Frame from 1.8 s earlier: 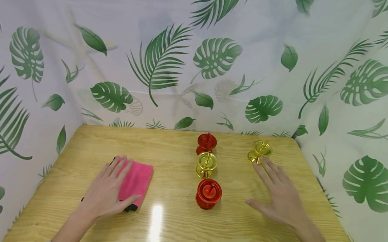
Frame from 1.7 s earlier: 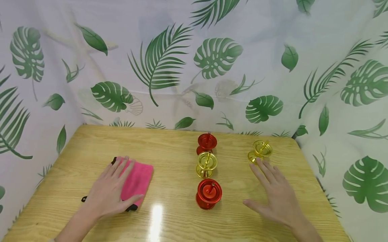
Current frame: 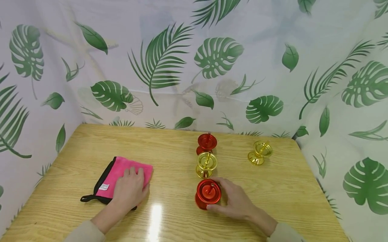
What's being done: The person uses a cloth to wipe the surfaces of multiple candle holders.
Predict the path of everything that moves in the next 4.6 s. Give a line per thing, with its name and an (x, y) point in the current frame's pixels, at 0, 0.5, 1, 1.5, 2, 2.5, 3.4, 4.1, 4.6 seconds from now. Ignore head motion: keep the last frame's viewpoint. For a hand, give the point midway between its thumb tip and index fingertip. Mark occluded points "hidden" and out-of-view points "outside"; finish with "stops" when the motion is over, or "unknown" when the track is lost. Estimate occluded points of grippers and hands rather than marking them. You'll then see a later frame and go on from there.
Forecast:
pink cloth with black trim: (121, 176) (120, 175) (123, 174) (137, 183) (162, 193) hidden (194, 203) (195, 207) (189, 219)
red candle holder: (208, 194) (209, 194) (211, 193) (217, 189) (221, 186) (217, 188) (212, 193) stops
left hand: (154, 176) (152, 177) (152, 174) (154, 172) (163, 172) (180, 174) (206, 187) (203, 193) (199, 191)
right hand: (212, 186) (211, 187) (212, 186) (215, 182) (219, 180) (215, 181) (209, 184) (210, 187) (213, 185)

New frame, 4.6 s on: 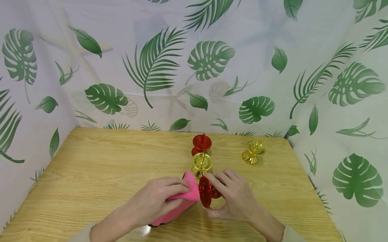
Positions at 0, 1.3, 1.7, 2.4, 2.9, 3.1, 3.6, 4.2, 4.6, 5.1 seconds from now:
pink cloth with black trim: (179, 200) (184, 194) (190, 193) (187, 195) (177, 205) (175, 203) (179, 202) (185, 193) (190, 192) (186, 196)
left hand: (194, 190) (201, 187) (200, 193) (198, 192) (196, 188) (189, 184) (193, 186) (202, 189) (200, 192) (201, 192)
right hand: (208, 184) (201, 184) (202, 188) (206, 187) (207, 188) (208, 184) (206, 179) (204, 177) (203, 182) (202, 184)

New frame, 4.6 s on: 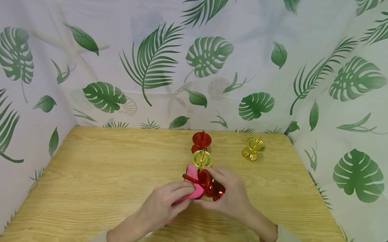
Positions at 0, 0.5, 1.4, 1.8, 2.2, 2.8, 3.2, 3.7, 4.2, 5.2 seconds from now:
pink cloth with black trim: (189, 190) (185, 194) (177, 191) (181, 199) (191, 189) (183, 196) (182, 202) (179, 195) stops
left hand: (200, 190) (200, 190) (189, 177) (199, 185) (200, 190) (200, 190) (197, 184) (191, 180) (196, 187) (191, 181)
right hand: (203, 180) (202, 181) (210, 175) (204, 176) (202, 181) (203, 181) (205, 176) (207, 176) (203, 178) (211, 176)

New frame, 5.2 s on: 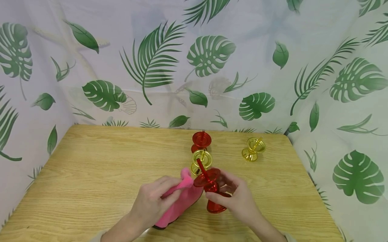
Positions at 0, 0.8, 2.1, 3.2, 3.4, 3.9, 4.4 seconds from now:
left hand: (192, 181) (197, 183) (196, 181) (199, 185) (200, 184) (194, 184) (192, 186)

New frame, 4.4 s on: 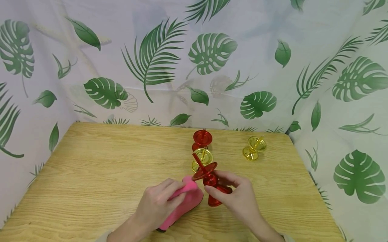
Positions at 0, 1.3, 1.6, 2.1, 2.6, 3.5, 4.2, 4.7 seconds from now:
pink cloth with black trim: (183, 202) (167, 183) (177, 186) (189, 174) (191, 181) (186, 180) (191, 187) (189, 186)
red candle holder: (210, 181) (207, 192) (204, 195) (206, 191) (207, 195) (208, 192) (207, 197) (203, 200)
left hand: (192, 184) (180, 164) (192, 167) (198, 177) (202, 181) (198, 197) (197, 193) (196, 189)
right hand: (213, 174) (211, 186) (207, 188) (210, 185) (210, 189) (207, 188) (207, 190) (205, 191)

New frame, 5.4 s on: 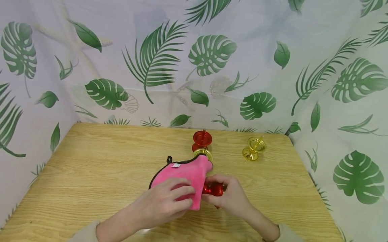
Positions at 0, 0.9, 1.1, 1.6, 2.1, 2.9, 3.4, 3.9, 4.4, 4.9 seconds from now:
pink cloth with black trim: (182, 179) (185, 187) (173, 195) (160, 183) (152, 181) (145, 180) (141, 182) stops
red candle holder: (210, 190) (202, 198) (201, 198) (206, 191) (205, 191) (206, 190) (197, 190) (202, 191) (206, 193) (206, 194)
left hand: (193, 198) (194, 184) (188, 175) (171, 162) (163, 160) (153, 160) (150, 161) (150, 162) stops
right hand: (207, 184) (204, 191) (204, 191) (210, 183) (210, 183) (209, 177) (203, 180) (207, 182) (213, 183) (226, 167)

